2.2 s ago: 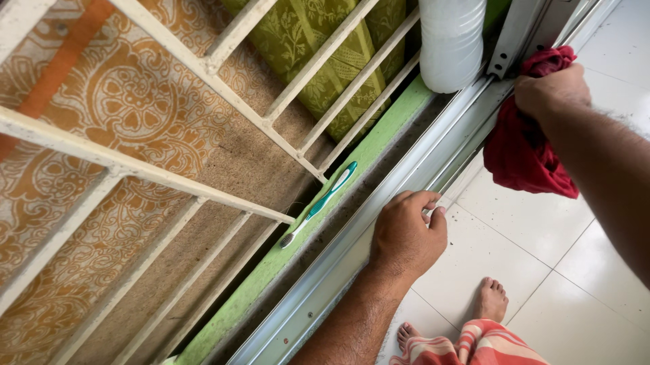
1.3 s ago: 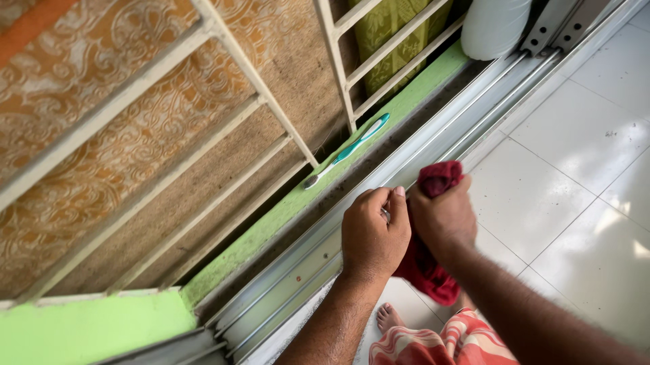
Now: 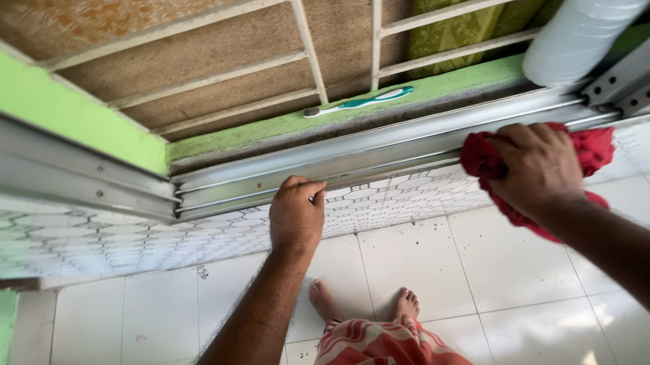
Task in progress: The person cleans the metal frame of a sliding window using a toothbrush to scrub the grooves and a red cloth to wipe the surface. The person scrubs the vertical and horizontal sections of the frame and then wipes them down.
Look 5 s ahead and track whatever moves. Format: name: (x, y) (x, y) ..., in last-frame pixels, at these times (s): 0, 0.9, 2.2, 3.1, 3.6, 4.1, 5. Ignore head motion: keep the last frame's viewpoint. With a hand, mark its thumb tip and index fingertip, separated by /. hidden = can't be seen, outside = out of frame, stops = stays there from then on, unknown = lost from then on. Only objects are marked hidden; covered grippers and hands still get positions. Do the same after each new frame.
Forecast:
red cloth: (528, 177) (313, 220) (221, 244) (133, 271) (53, 258) (55, 265) outside
left hand: (327, 194)/(325, 188) (227, 249)/(226, 245) (130, 213)/(151, 214) (83, 241)/(90, 234) (16, 227)/(35, 221) (16, 234)/(24, 227) unknown
right hand: (488, 179)/(491, 145) (257, 218)/(258, 215) (191, 211)/(209, 182) (94, 237)/(116, 212) (10, 225)/(14, 203) outside/(15, 201) unknown

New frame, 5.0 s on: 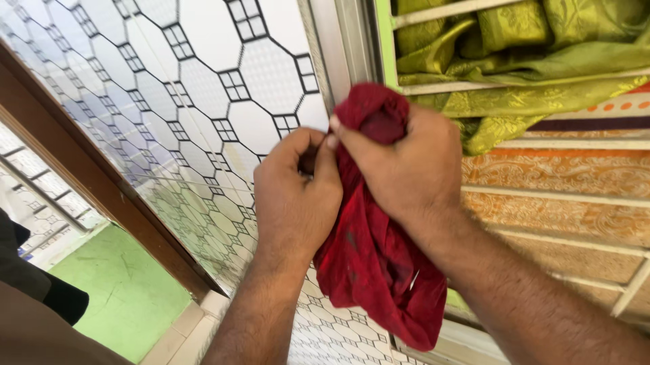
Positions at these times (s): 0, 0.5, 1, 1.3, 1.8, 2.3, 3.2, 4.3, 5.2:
red cloth: (374, 228) (363, 145) (363, 159) (370, 187) (384, 272) (381, 262) (384, 211) (386, 275) (419, 311)
left hand: (331, 140)/(334, 153) (311, 18)/(307, 57) (311, 54)/(310, 87) (321, 93)/(319, 115) (353, 201)/(353, 216) (342, 186)/(340, 194) (335, 129)/(328, 147) (357, 201)/(353, 217) (401, 257)/(393, 264)
right hand: (337, 125)/(351, 115) outside (321, 29)/(345, 23) (330, 75)/(350, 62) (358, 198)/(385, 182) (357, 176)/(379, 165) (346, 126)/(373, 91) (369, 200)/(388, 193) (414, 244)/(414, 245)

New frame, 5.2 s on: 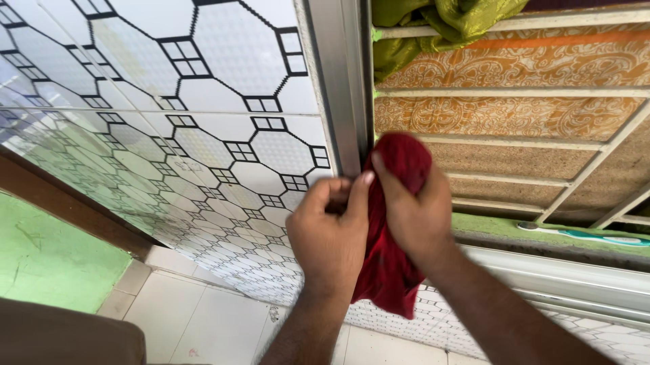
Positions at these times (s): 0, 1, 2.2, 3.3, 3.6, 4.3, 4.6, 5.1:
red cloth: (388, 233) (381, 261) (381, 258) (385, 237) (380, 269) (410, 257) (413, 258) (422, 275)
left hand: (367, 181)/(358, 190) (358, 218)/(347, 234) (358, 195)/(351, 209) (360, 184)/(351, 203) (353, 197)/(345, 219) (357, 206)/(339, 222) (364, 203)/(337, 221) (369, 212)/(351, 223)
right hand: (378, 164)/(377, 165) (358, 222)/(366, 208) (357, 223)/(360, 206) (379, 186)/(378, 154) (357, 216)/(363, 199) (362, 180)/(372, 182) (365, 194)/(379, 181) (378, 219)/(380, 214)

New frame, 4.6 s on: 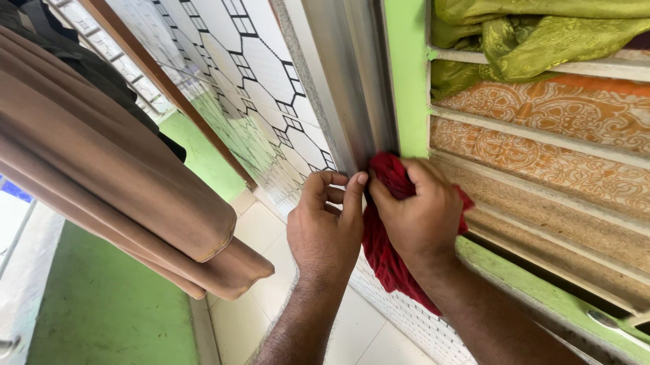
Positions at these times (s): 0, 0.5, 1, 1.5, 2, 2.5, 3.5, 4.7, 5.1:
red cloth: (394, 238) (408, 263) (403, 183) (404, 220) (394, 147) (401, 143) (420, 57) (425, 146) (427, 150)
left hand: (363, 180)/(343, 187) (369, 190)/(357, 195) (347, 106)/(332, 120) (349, 124)/(325, 131) (340, 84)/(325, 91) (334, 54)/(318, 72) outside (383, 94)/(358, 31) (382, 93)/(358, 31)
right hand: (373, 176)/(388, 170) (388, 205)/(393, 202) (363, 69)/(385, 89) (372, 134)/(391, 135) (344, 17)/(369, 30) (354, 17)/outside outside outside unknown

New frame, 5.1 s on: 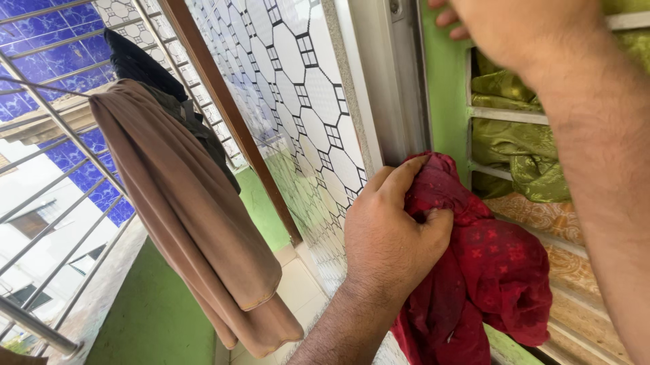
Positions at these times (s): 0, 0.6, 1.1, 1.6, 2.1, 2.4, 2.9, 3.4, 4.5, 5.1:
red cloth: (467, 264) (465, 259) (453, 254) (467, 206) (468, 172) (476, 170) (472, 172) (467, 186) (464, 191) (462, 202)
left hand: (433, 209)/(419, 159) (432, 206)/(416, 154) (424, 180)/(405, 137) (427, 104)/(438, 65) (414, 76)/(416, 40) (414, 59)/(411, 33) (419, 24)/outside outside outside outside

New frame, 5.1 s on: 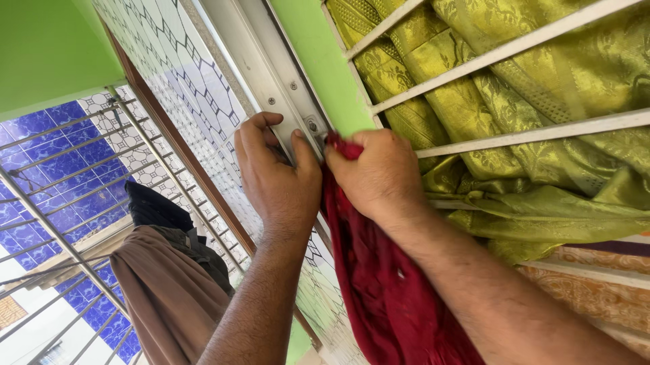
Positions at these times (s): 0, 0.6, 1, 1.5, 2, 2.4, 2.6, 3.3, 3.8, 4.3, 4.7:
red cloth: (384, 269) (381, 264) (392, 280) (387, 278) (397, 299) (398, 285) (406, 321) (406, 328) (408, 341) (394, 262) (398, 291)
left hand: (295, 136)/(274, 118) (299, 153)/(289, 134) (304, 159)/(295, 142) (312, 155)/(296, 151) (323, 181)/(305, 165) (328, 186)/(291, 154) (318, 191)/(285, 162) (331, 207)/(301, 183) (354, 239)/(323, 209) stops
right hand: (326, 150)/(343, 157) (331, 141)/(331, 120) (345, 170)/(341, 154) (331, 156)/(336, 147) (353, 199)/(349, 182) (349, 179)/(350, 161) (364, 229)/(359, 208) (371, 232)/(368, 212) (393, 264)/(386, 244) (375, 151)/(376, 149) (366, 198)/(371, 188)

